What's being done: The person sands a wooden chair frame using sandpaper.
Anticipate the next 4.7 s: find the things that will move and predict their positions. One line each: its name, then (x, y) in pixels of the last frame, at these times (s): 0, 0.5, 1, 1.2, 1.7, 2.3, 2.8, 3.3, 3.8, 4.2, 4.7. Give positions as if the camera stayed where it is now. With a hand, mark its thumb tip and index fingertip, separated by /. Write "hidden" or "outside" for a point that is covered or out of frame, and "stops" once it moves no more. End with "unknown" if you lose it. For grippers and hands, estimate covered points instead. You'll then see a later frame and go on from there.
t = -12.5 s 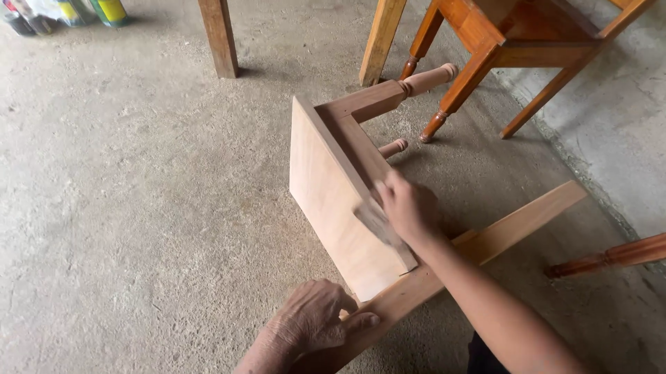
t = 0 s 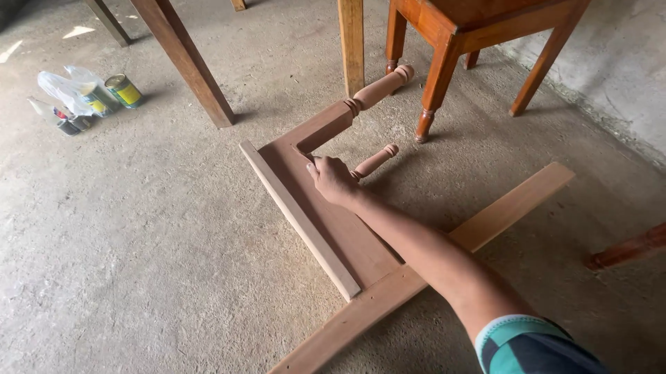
folded piece of sandpaper: (311, 160) (338, 184) (445, 217) (403, 267) (404, 280) (402, 293) (430, 285) (405, 296) (409, 311) (338, 356) (294, 367)
right hand: (310, 168)/(317, 180) (339, 194)/(345, 206) (454, 238)/(464, 256) (403, 275)/(393, 258) (400, 299)/(394, 278) (400, 317)/(385, 300) (412, 304)/(400, 303) (402, 316)/(390, 312) (413, 342)/(393, 333) outside/(324, 366) outside

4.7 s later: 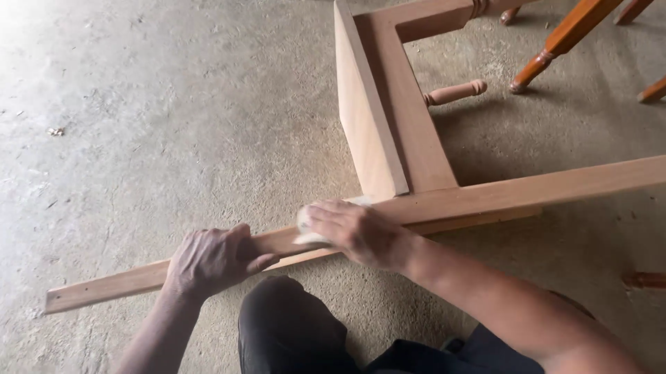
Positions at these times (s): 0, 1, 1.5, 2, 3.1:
folded piece of sandpaper: (325, 221) (316, 226) (361, 223) (366, 231) (330, 235)
left hand: (274, 258)/(238, 253) (279, 265)/(241, 250) (283, 265)/(246, 252) (285, 270)/(245, 258) (281, 264)/(247, 249)
right hand: (320, 234)/(314, 224) (319, 235)/(302, 225) (353, 228)/(336, 227) (365, 238)/(344, 235) (418, 215)/(383, 221)

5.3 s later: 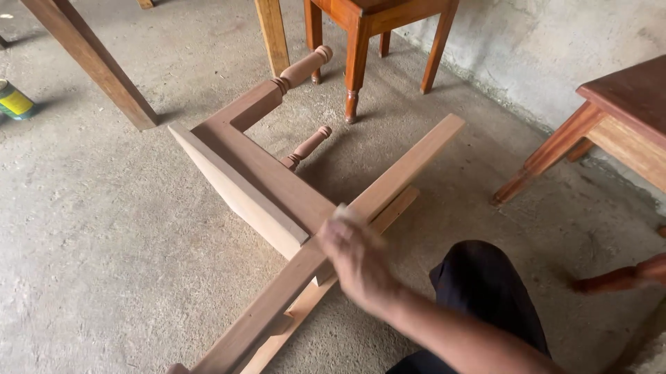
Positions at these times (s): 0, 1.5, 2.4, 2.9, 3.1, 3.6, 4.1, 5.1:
folded piece of sandpaper: (343, 223) hidden (344, 234) (350, 215) (344, 231) (338, 245) (342, 233) (341, 206)
right hand: (338, 223)/(334, 224) (408, 141)/(418, 144) (396, 147)/(408, 156) (397, 146)/(407, 152) (398, 146)/(411, 155) (398, 147)/(409, 150) stops

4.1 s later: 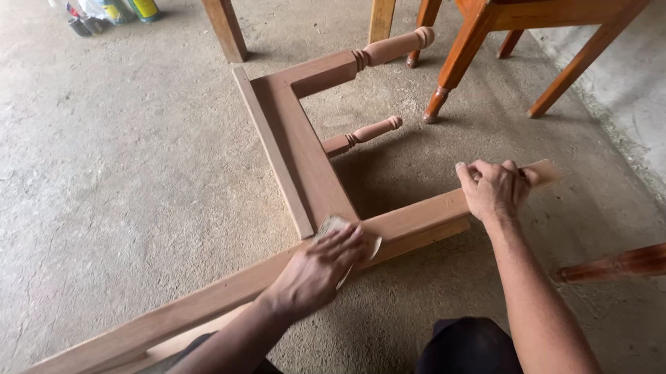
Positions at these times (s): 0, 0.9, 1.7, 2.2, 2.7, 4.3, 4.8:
folded piece of sandpaper: (349, 239) (359, 211) (388, 217) (402, 225) (417, 235) (487, 206) (474, 196)
left hand: (356, 261)/(367, 240) (365, 233)/(373, 215) (391, 244)/(408, 223) unknown
right hand: (459, 170)/(470, 179) (456, 166)/(467, 176) (463, 161)/(468, 178) (508, 168)/(518, 165) (546, 186)/(532, 183) (481, 195)/(472, 186) (468, 202)/(452, 195)

